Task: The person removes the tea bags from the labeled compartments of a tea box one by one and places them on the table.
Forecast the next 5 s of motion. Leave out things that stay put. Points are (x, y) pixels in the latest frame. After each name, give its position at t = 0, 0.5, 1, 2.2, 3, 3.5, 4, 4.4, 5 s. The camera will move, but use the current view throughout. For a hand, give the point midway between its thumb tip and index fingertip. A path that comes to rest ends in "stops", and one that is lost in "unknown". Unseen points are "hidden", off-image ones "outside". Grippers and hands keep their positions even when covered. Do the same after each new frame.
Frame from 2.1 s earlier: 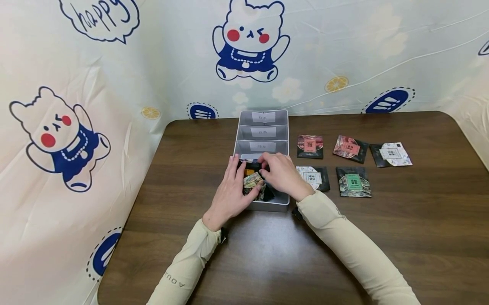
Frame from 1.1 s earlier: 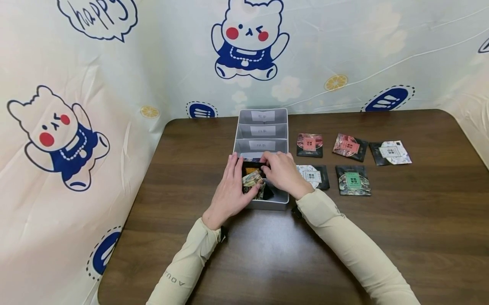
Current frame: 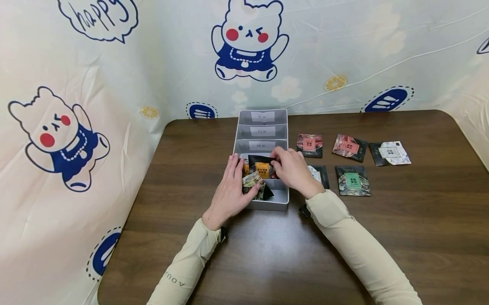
black tea bag with orange label: (261, 168) (264, 166) (267, 161) (275, 156) (292, 162) (308, 162) (331, 164) (351, 165) (381, 176)
right hand: (264, 160) (267, 157) (270, 152) (283, 145) (297, 149) (313, 149) (336, 148) (357, 150) (387, 161)

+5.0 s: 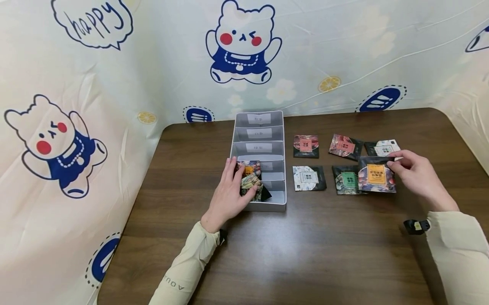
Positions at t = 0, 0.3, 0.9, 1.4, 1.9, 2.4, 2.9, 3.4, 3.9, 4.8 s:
black tea bag with orange label: (377, 175) (388, 178) (401, 184) (398, 185) (394, 184) stops
right hand: (382, 159) (395, 164) (405, 169) (400, 170) (399, 169) (400, 170) (401, 169) (401, 168) (370, 153) (278, 161)

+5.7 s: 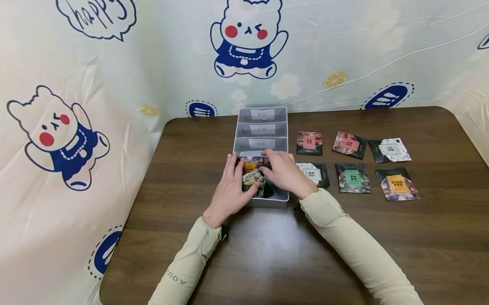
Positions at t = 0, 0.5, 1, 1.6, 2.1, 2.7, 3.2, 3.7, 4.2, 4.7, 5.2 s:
black tea bag with orange label: (251, 166) (250, 166) (249, 168) (250, 168) (250, 168) (256, 166) (262, 165) (266, 163) (268, 159) (272, 152) (281, 152)
right hand: (253, 161) (252, 161) (251, 163) (252, 164) (252, 164) (258, 160) (265, 156) (269, 152) (274, 149) (281, 144) (290, 144)

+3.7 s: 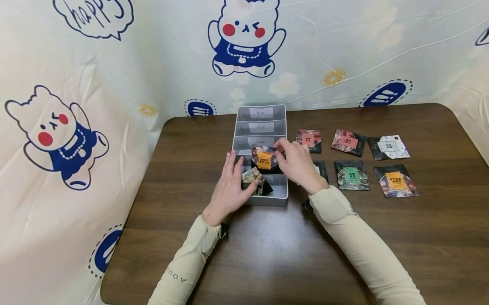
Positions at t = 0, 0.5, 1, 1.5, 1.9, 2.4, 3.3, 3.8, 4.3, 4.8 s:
black tea bag with orange label: (264, 161) (267, 157) (270, 151) (279, 151) (285, 152) (292, 155) (309, 162) (312, 174) (311, 190) (311, 204)
right hand: (268, 150) (273, 147) (279, 142) (289, 142) (294, 142) (300, 144) (317, 150) (319, 163) (319, 178) (318, 192)

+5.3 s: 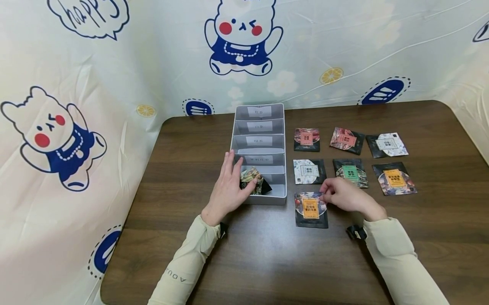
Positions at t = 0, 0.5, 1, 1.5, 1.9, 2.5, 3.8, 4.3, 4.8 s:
black tea bag with orange label: (311, 209) (311, 208) (310, 207) (311, 207) (311, 208) (318, 196) stops
right hand: (316, 197) (317, 195) (317, 194) (318, 194) (319, 194) (309, 182) (249, 173) stops

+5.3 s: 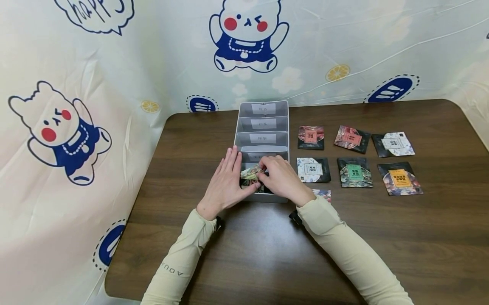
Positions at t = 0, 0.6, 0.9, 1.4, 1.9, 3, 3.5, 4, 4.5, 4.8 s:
black tea bag with pale yellow label: (252, 177) (252, 177) (256, 176) (264, 173) (269, 168) (285, 163) (302, 166) (318, 172) (341, 182) (351, 189)
right hand: (251, 172) (253, 172) (255, 172) (263, 168) (270, 162) (290, 153) (306, 158) (325, 165) (348, 175) (358, 182)

